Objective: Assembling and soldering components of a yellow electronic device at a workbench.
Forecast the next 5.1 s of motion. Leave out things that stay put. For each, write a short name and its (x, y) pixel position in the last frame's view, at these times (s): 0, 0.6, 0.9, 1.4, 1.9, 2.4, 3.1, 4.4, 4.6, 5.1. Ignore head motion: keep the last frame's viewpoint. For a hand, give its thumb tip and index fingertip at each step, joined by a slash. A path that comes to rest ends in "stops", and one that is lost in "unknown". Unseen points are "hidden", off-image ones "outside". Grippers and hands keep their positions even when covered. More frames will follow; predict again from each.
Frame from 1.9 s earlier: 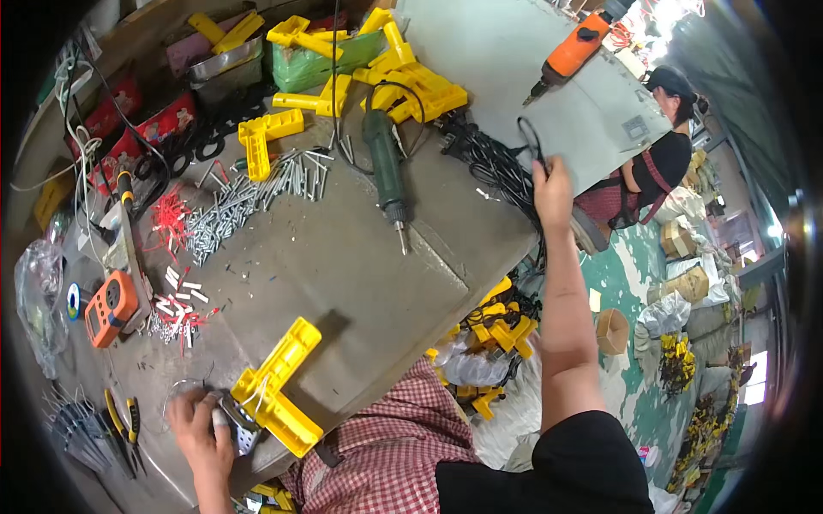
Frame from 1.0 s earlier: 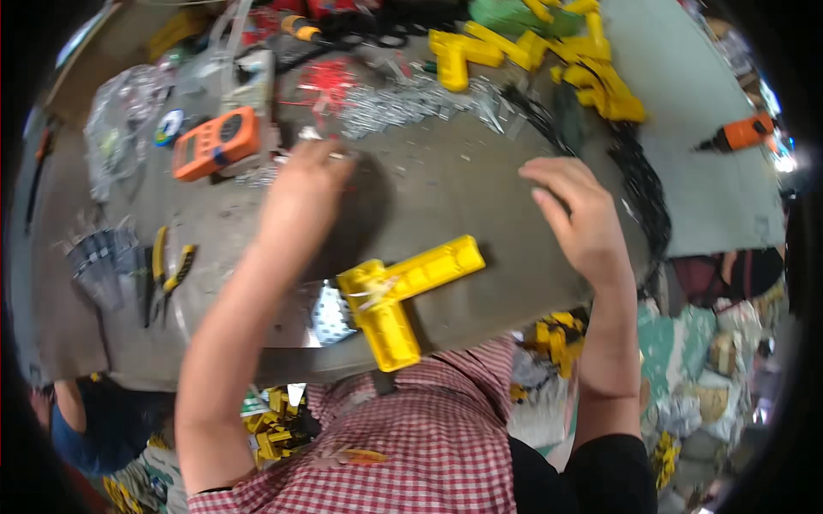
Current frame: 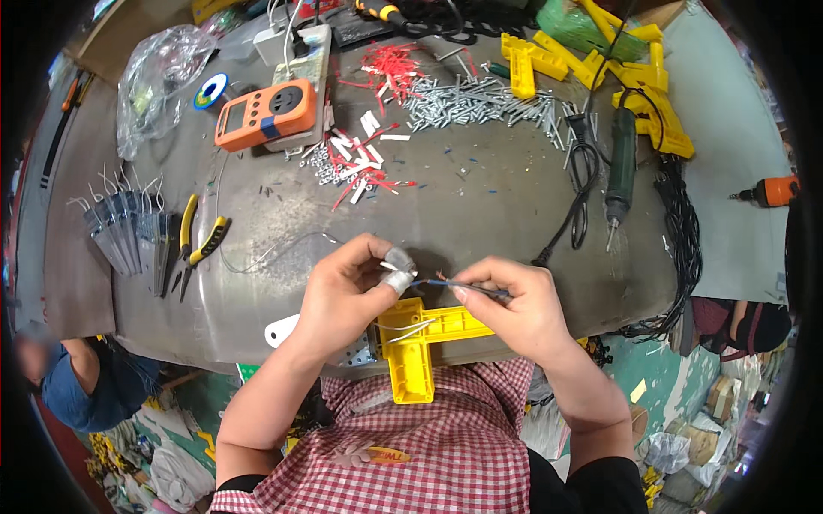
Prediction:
black power cord with plug: (581, 193) (575, 188) (579, 188) (590, 184) (602, 186) (605, 188) (609, 187) (578, 199) (564, 201) (593, 183)
white insulating sleeve: (392, 269) (397, 266) (413, 279) (427, 253) (438, 231) (467, 287) (454, 294) hidden hidden hidden
left hand: (403, 282)/(401, 261) (400, 278)/(391, 260) (408, 289)/(404, 272) (440, 265)/(447, 251) (386, 155)/(388, 142) (444, 258)/(451, 237) (438, 269)/(434, 247) (392, 221)/(408, 203) (375, 228)/(376, 208) (316, 224)/(317, 213)
right hand: (458, 295)/(458, 282) (457, 302)/(457, 288) (460, 285)/(458, 272) (475, 265)/(470, 204) (475, 227)/(460, 227) (478, 254)/(469, 251) (465, 274)/(477, 268) (422, 223)/(433, 214) (396, 244)/(410, 239) (447, 231)/(443, 228)

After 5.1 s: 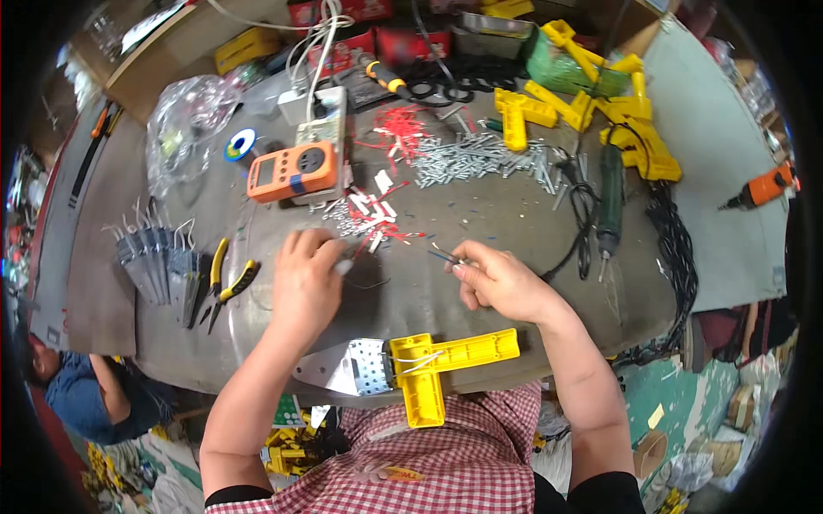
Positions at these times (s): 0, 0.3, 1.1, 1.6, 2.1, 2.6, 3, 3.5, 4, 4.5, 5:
yellow plastic housing with metal plate: (414, 361) (414, 361) (414, 361) (414, 361) (414, 361) (414, 361) (420, 355) (417, 358) (411, 361) (418, 339) (418, 339)
black power cord with plug: (583, 221) (584, 217) (580, 211) (570, 217) (567, 223) (559, 229) (549, 230) (532, 234) (552, 220) (559, 220) (543, 226)
small indicator light with red wires: hidden hidden (399, 235) (467, 223) (448, 259) (423, 309) (406, 313) (385, 318) (403, 308) (422, 298) (406, 318)
left hand: (340, 266)/(341, 256) (361, 250)/(356, 238) (374, 264)/(375, 244) (452, 256)/(440, 220) (446, 282)/(440, 244) (399, 322)/(399, 311) (403, 343)/(403, 329) (413, 333)/(413, 320) (410, 340)/(406, 331) (403, 317)/(399, 302) (407, 317)/(400, 305)
right hand: (455, 273)/(452, 270) (460, 269)/(455, 274) (426, 247)/(419, 228) (462, 239)/(456, 232) (460, 262)/(455, 252) (447, 328)/(446, 321) (448, 324)/(447, 315) (438, 327)/(426, 302) (435, 334)/(433, 325) (436, 304)/(432, 294) (426, 307)/(428, 294)

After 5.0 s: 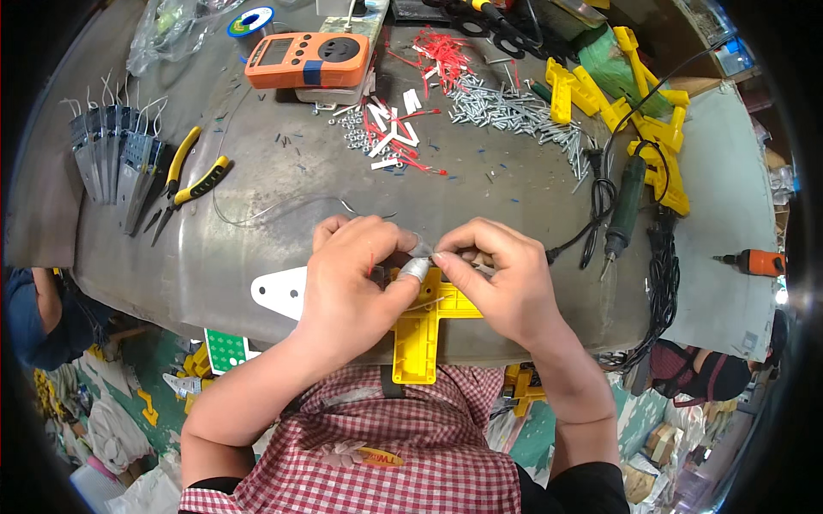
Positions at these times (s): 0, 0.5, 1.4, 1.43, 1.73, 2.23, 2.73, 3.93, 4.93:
yellow plastic housing with metal plate: (419, 306) (419, 306) (419, 306) (419, 306) (419, 306) (419, 306) (419, 306) (421, 308) (423, 286)
small indicator light with red wires: (409, 270) (388, 294) (395, 300) (394, 288) (376, 244) (388, 268) (374, 272) (424, 251) (408, 219)
left hand: (410, 269)/(406, 252) (412, 272)/(402, 217) (410, 265)/(420, 180) (411, 264)/(423, 183) (411, 251)/(391, 175) (414, 263)/(410, 179) (400, 276)/(379, 191) (387, 296)/(411, 268) (409, 268)/(409, 251)
right hand: (441, 261)/(445, 246) (440, 258)/(442, 253) (438, 262)/(434, 242) (437, 262)/(430, 247) (439, 249)/(435, 229) (436, 253)/(442, 247) (440, 248)/(445, 239) (442, 292)/(452, 281) (457, 249)/(459, 239)

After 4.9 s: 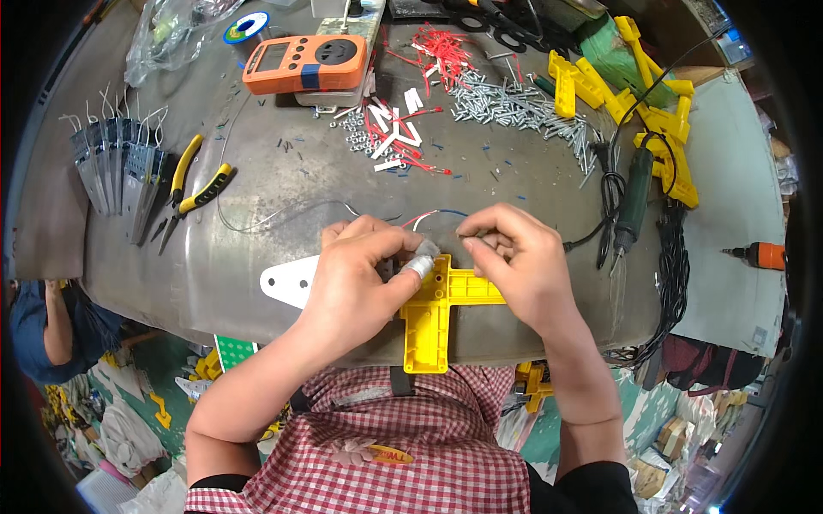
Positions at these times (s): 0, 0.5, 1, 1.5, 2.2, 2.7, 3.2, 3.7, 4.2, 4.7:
black power cord with plug: (610, 206) (609, 207) (607, 206) (608, 205) (606, 202) (604, 206) (610, 202) (562, 255) stops
black and yellow soldering iron: outside outside outside outside outside outside outside outside (581, 119) (561, 110)
strand of solder wire: (264, 221) (264, 221) (264, 221) (264, 221) (264, 221) (264, 221) (233, 225) (258, 234) (264, 215) (260, 217)
small indicator light with red wires: (414, 220) (418, 217) (407, 222) (394, 227) hidden hidden (425, 257) stops
left hand: (416, 270)/(415, 252) (415, 268)/(419, 244) (414, 278)/(422, 237) (416, 273)/(436, 237) (416, 263)/(414, 209) (415, 260)/(404, 207) (341, 218)/(364, 184) (385, 223)/(387, 201) (410, 249)/(406, 234) (408, 243)/(411, 227)
right hand: (465, 249)/(466, 239) (457, 263)/(455, 251) (448, 261)/(451, 255) (454, 273)/(454, 257) (444, 263)/(445, 254) (460, 267)/(457, 251) (462, 269)/(467, 260) (449, 3)/outside (610, 73)/(581, 74) (585, 67)/(561, 78)

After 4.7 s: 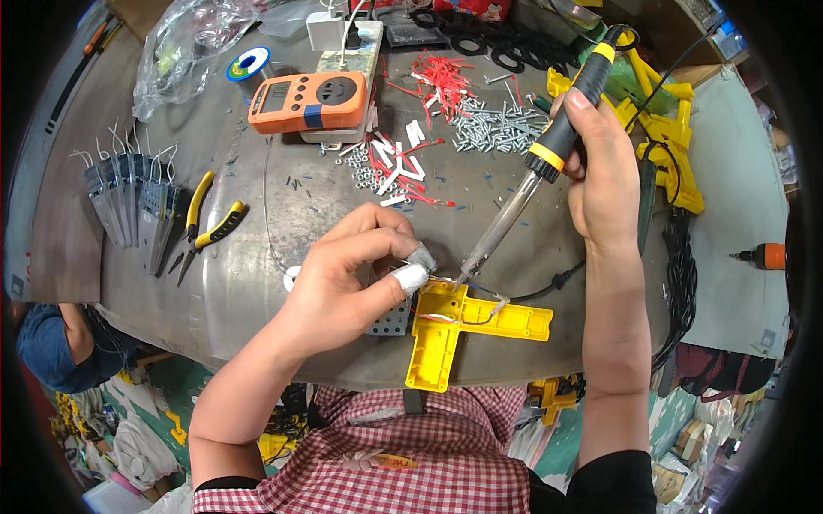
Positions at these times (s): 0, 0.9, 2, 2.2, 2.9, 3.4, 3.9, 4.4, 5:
yellow plastic housing with metal plate: (440, 314) (440, 314) (443, 322) (445, 323) (440, 302) (437, 319) (480, 330) (426, 326) (430, 316)
black power cord with plug: (561, 279) (561, 279) (561, 279) (561, 279) (561, 279) (561, 279) (619, 221) (625, 245) (609, 234)
black and yellow soldering iron: (550, 149) (561, 164) (539, 190) (543, 194) (606, 176) (482, 12) (456, 12) stops
strand of solder wire: (274, 257) (283, 251) (284, 256) (286, 251) (276, 228) (259, 270) stops
white insulating sleeve: (499, 305) (499, 305) (499, 305) (499, 305) (499, 305) (499, 305) (499, 305) (466, 313) (452, 294)
small indicator light with red wires: (430, 290) (430, 290) (430, 290) (430, 290) (430, 290) (430, 290) (416, 298) (402, 304) hidden
left hand: (413, 280)/(415, 264) (421, 314)/(423, 293) (426, 318)/(429, 299) (421, 320)/(431, 301) (368, 290)/(369, 270) (385, 350)/(393, 277) (465, 346)/(479, 285) (416, 327)/(402, 255) (415, 307)/(419, 288)
right hand: (576, 97)/(553, 109) (582, 106)/(557, 120) (554, 121)/(540, 135) (560, 124)/(547, 135) (632, 132)/(610, 138) (474, 28)/(488, 8) (518, 319)/(509, 298) (472, 321)/(474, 307) (472, 289)/(472, 280)

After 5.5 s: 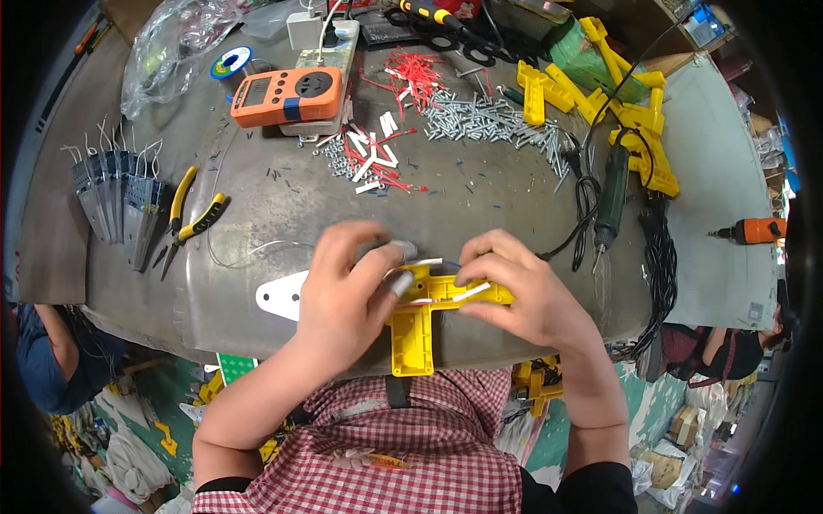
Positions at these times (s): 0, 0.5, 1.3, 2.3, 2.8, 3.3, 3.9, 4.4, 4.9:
yellow plastic housing with metal plate: (413, 294) (411, 293) (410, 300) (409, 296) (405, 290) (405, 348) (408, 287) (407, 284) (402, 273)
black power cord with plug: (585, 209) (587, 210) (588, 200) (588, 200) (588, 200) (588, 200) (588, 200) (592, 273) (595, 265)
small green-handled screwdriver: (513, 95) (513, 95) (513, 95) (605, 266) (490, 267) (444, 280) (517, 133) (542, 163) (542, 163)
white insulating sleeve: (472, 292) (447, 292) (445, 326) (445, 326) (445, 326) hidden hidden hidden hidden
left hand: (398, 291)/(399, 264) (396, 309)/(400, 298) (391, 320)/(396, 314) (401, 348)/(420, 310) (410, 353)/(424, 315) (435, 327)/(449, 289) (433, 337)/(457, 296) (423, 324)/(465, 294) (426, 312)/(443, 290)
right hand: (464, 295)/(467, 274) (457, 294)/(463, 282) (458, 256)/(455, 234) (642, 243)/(591, 288) (526, 245)/(467, 291) (441, 271)/(439, 308) (550, 234)/(550, 187) (519, 323)/(522, 307) (494, 303)/(492, 279)

